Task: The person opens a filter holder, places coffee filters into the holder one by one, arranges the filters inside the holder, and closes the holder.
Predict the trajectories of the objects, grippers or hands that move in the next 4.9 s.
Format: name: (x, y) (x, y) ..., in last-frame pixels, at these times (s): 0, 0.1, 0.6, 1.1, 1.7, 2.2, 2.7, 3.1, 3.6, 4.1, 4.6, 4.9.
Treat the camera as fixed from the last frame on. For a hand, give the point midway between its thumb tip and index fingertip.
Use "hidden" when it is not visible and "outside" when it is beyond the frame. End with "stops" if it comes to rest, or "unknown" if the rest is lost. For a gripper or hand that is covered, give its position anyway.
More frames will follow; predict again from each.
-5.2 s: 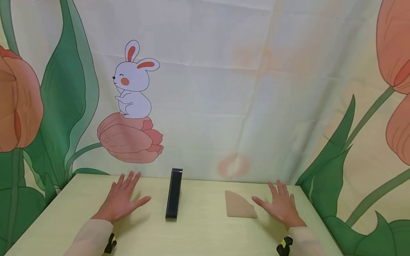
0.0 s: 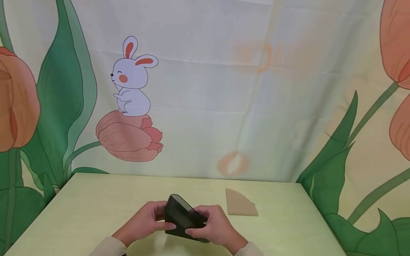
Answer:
black filter holder with clear hinged lid: (184, 220) (184, 221) (184, 224) (180, 228) (179, 228) (178, 229) (178, 231) (179, 230) (181, 232) stops
left hand: (177, 207) (178, 209) (176, 213) (174, 216) (172, 216) stops
right hand: (183, 213) (184, 215) (185, 217) (182, 220) (180, 220) (174, 211) (166, 205) (175, 202) (196, 201) (212, 206) (218, 209) (220, 211)

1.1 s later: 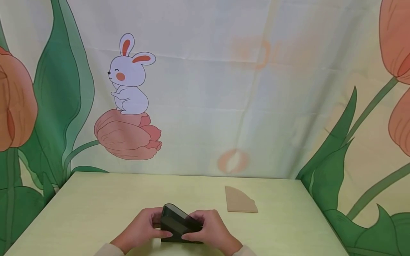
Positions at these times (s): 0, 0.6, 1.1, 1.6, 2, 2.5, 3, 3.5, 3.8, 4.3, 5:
right hand: (181, 218) (179, 218) (174, 209) (165, 203) (174, 200) (195, 199) (211, 204) (217, 207) (219, 209) (220, 209) (229, 180)

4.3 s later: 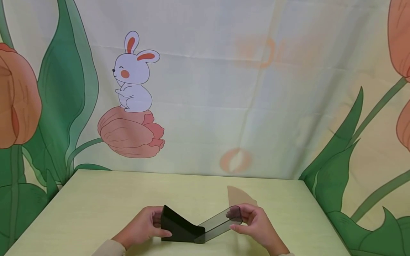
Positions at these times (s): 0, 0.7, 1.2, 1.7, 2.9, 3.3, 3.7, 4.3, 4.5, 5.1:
right hand: (223, 208) (231, 179) (233, 184) stops

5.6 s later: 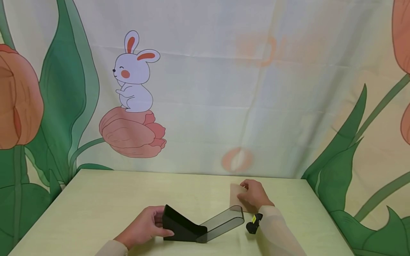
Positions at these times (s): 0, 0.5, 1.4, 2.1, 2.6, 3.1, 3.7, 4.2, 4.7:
brown paper coffee filter: (238, 197) (238, 197) (240, 196) (243, 194) (241, 191) (231, 188) (214, 194) (202, 202) (194, 211)
right hand: (231, 184) (231, 183) (233, 184) (234, 182) (233, 180) (225, 178) (210, 182) (198, 189) (189, 197)

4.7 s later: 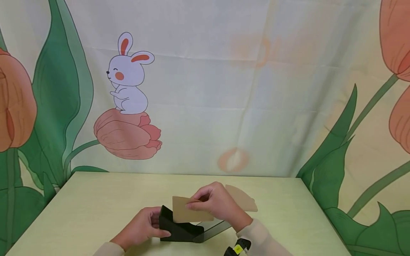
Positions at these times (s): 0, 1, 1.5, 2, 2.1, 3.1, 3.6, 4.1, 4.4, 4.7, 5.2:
brown paper coffee filter: (190, 211) (180, 222) (179, 223) (176, 222) (176, 222) (178, 220) (177, 220) (179, 221) (183, 223) stops
right hand: (185, 198) (177, 211) (175, 215) (174, 218) (174, 218) (177, 211) (177, 212) (180, 209) (190, 197) (204, 179) (226, 177)

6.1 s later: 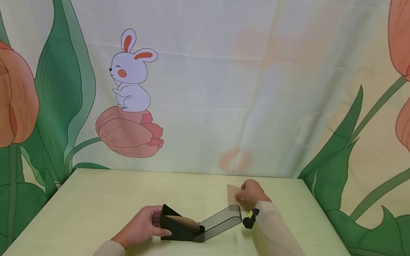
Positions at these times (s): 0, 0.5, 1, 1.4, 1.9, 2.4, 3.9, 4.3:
brown paper coffee filter: (236, 197) (236, 197) (236, 197) (237, 196) (237, 195) (241, 193) (222, 188) (209, 193)
right hand: (231, 186) (231, 186) (231, 186) (231, 186) (233, 187) (233, 182) (217, 179) (205, 182)

